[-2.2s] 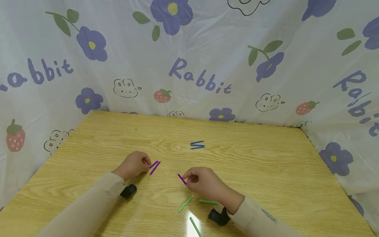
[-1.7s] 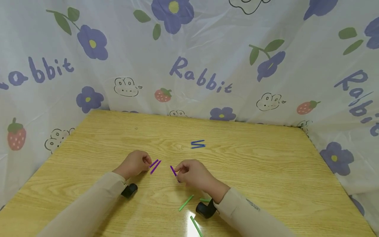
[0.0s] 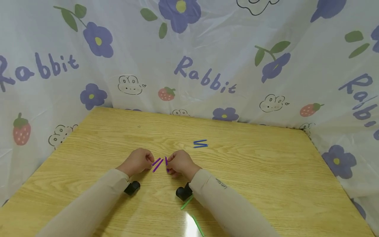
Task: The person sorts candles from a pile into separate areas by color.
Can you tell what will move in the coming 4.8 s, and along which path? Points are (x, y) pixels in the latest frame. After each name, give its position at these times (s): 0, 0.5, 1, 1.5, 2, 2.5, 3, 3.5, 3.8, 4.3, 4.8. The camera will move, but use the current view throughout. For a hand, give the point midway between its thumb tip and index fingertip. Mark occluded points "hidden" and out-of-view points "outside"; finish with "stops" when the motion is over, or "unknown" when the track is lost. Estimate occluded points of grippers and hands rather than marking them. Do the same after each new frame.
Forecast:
left hand: (148, 164) (148, 164) (147, 164) (147, 164) (147, 164) (148, 162) (154, 159) (168, 163) (174, 167) (183, 178) (184, 189)
right hand: (162, 164) (161, 166) (161, 166) (160, 165) (159, 165) (164, 162) (172, 158) (184, 160) (191, 162) (201, 173) (203, 182)

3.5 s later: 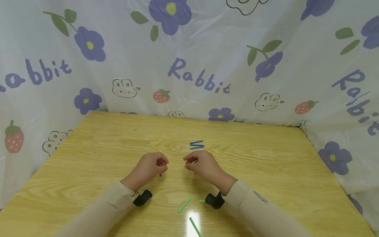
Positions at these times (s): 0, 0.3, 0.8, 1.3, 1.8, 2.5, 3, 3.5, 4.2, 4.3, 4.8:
green candle: (205, 201) (205, 201) (205, 201) (205, 201) (205, 201) (208, 201) (208, 201) (208, 201) (211, 195) (213, 193) (219, 183)
left hand: (163, 165) (169, 169) (179, 180) (180, 191) (180, 197) (181, 202) stops
right hand: (180, 162) (187, 164) (196, 175) (199, 184) (203, 192) (204, 200) (204, 201) (204, 201) (207, 195) (209, 193) (215, 183)

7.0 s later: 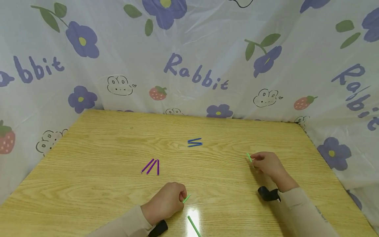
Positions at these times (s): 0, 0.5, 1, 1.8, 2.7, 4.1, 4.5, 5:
right hand: (245, 159) (248, 159) (250, 159) (250, 160) (249, 158) (213, 174) (204, 189) (195, 208)

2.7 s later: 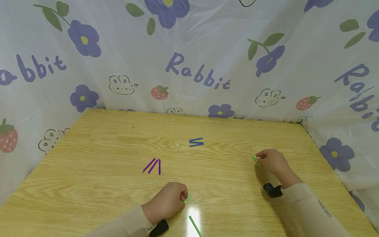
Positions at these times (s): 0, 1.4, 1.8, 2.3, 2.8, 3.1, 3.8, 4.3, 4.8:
right hand: (250, 158) (215, 174) (206, 189) (197, 208) (191, 220) (189, 224) (188, 224) (191, 225) (192, 226)

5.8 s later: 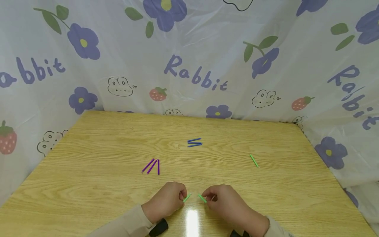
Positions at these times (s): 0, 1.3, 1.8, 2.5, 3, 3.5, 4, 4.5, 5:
green candle: (205, 201) (224, 172) (232, 164) (248, 158) (256, 157) (258, 158) stops
right hand: (199, 199) (218, 169) (226, 163) (241, 155) (248, 154) (251, 154) (252, 156) stops

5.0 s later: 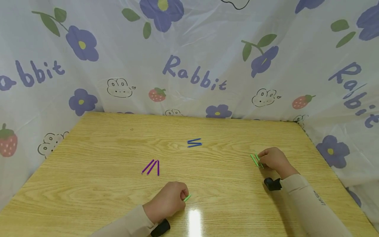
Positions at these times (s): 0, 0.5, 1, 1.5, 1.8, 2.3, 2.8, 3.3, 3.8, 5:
green candle: (186, 199) (190, 189) (196, 182) (204, 175) (211, 169) (217, 166) (225, 166) (232, 165) (239, 163) (247, 161)
left hand: (179, 200) (184, 189) (189, 182) (199, 174) (205, 169) (211, 166) (219, 165) (226, 164) (233, 161) (241, 158)

